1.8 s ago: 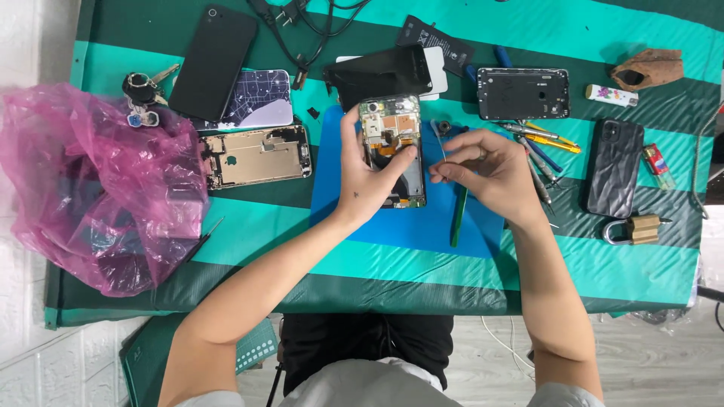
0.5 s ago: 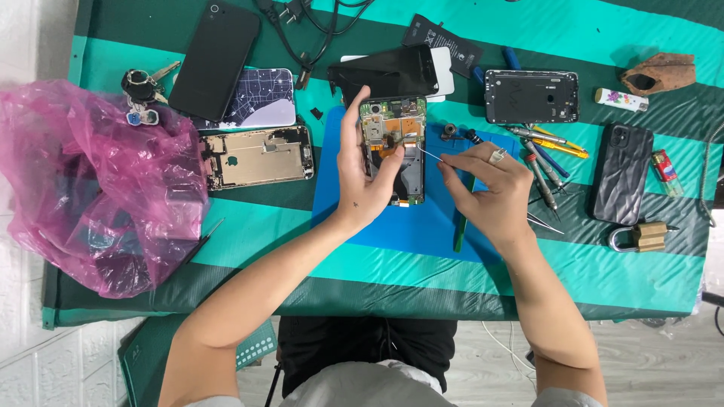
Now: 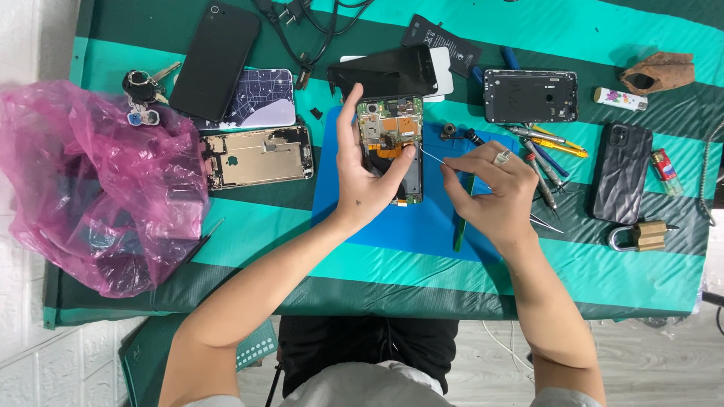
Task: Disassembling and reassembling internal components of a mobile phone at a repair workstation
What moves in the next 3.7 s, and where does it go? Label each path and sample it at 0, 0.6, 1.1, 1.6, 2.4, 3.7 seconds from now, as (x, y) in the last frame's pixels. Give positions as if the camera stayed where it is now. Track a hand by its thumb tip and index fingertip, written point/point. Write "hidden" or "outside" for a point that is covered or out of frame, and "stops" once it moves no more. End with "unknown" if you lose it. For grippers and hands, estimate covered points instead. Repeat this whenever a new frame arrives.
thin white antenna cable: (432, 156) (430, 159) (439, 158) (433, 148) (419, 155) (415, 156)
left hand: (411, 151)/(355, 86) (413, 152)/(359, 89) (411, 153)/(363, 91) (403, 149)/(348, 92) (396, 149)/(339, 98) (400, 147)/(346, 102)
right hand: (444, 161)/(442, 164) (444, 161)/(441, 164) (468, 148)/(457, 157) (447, 156)/(444, 156) (423, 168)/(423, 161) (419, 171)/(420, 165)

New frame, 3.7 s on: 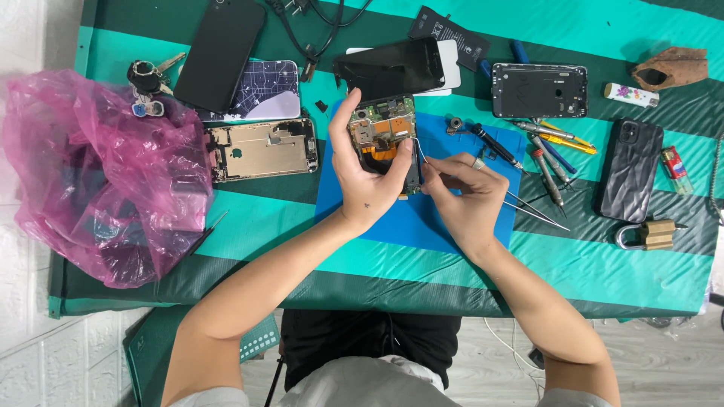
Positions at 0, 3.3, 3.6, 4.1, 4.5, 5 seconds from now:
left hand: (406, 141)/(351, 94) (408, 136)/(373, 93) (405, 137)/(368, 94) (409, 144)/(372, 100) (414, 150)/(374, 102) (402, 132)/(357, 91)
right hand: (424, 165)/(425, 160) (684, 356)/(615, 303) (424, 139)/(431, 125) (422, 145)/(418, 144) (440, 154)/(426, 148) (415, 160)/(418, 145)

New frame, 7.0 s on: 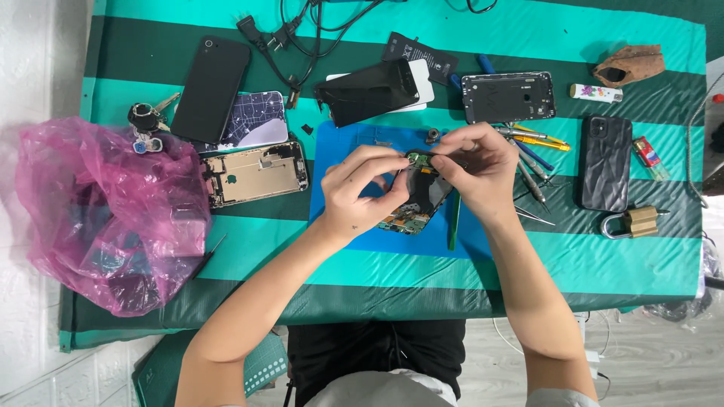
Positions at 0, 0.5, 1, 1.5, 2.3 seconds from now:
left hand: (406, 168)/(411, 163) (394, 161)/(409, 163) (396, 164)/(414, 166) (402, 167)/(406, 160) (400, 172)/(390, 152)
right hand: (429, 157)/(442, 140) (426, 156)/(434, 142) (422, 162)/(427, 147) (420, 164)/(421, 148) (412, 169)/(420, 154)

